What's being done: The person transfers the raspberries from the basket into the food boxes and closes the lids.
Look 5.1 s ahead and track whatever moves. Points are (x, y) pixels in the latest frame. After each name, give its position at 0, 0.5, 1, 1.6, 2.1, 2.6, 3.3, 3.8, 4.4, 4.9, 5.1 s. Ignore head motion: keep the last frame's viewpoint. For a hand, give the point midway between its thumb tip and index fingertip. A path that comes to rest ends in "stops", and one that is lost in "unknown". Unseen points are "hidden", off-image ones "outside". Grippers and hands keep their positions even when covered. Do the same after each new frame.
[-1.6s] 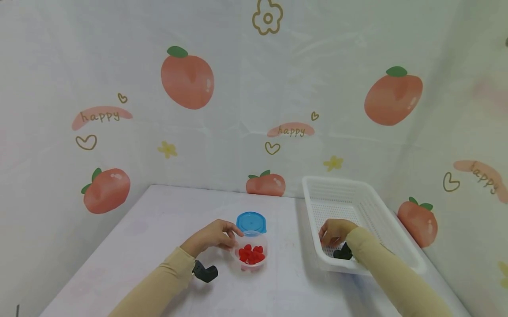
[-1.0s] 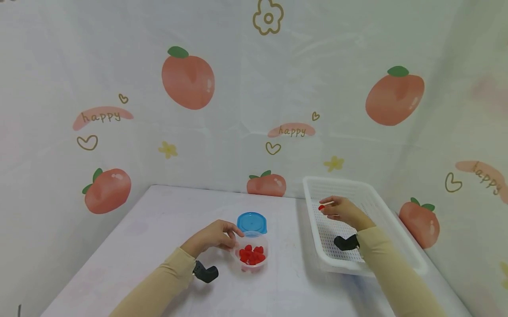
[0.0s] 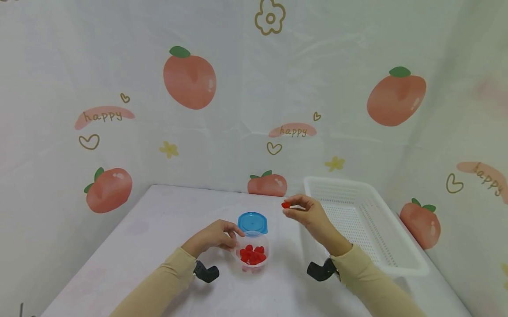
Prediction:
red raspberry: (286, 205) (269, 238) (267, 245) (266, 245) (253, 243) stops
left hand: (239, 243) (239, 243) (238, 243) (238, 243) (239, 243) (239, 243) (234, 225) (239, 204) (239, 210) stops
right hand: (282, 209) (265, 241) (262, 249) (261, 248) (262, 248) (261, 248) (270, 212) (271, 195) (267, 209) (265, 215) (266, 215)

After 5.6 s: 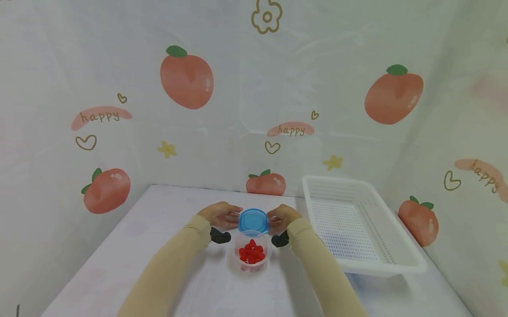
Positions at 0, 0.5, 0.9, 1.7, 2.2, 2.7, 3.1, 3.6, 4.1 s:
round blue plastic lid: (253, 221) (251, 216) (250, 209) (251, 205) (252, 207) (251, 207) (251, 207) (251, 216) (251, 234)
left hand: (239, 212) (238, 212) (236, 205) (236, 205) (238, 210) (234, 204) (235, 205) (234, 211) (234, 229)
right hand: (266, 217) (262, 214) (261, 207) (264, 202) (264, 208) (264, 205) (263, 204) (264, 213) (263, 231)

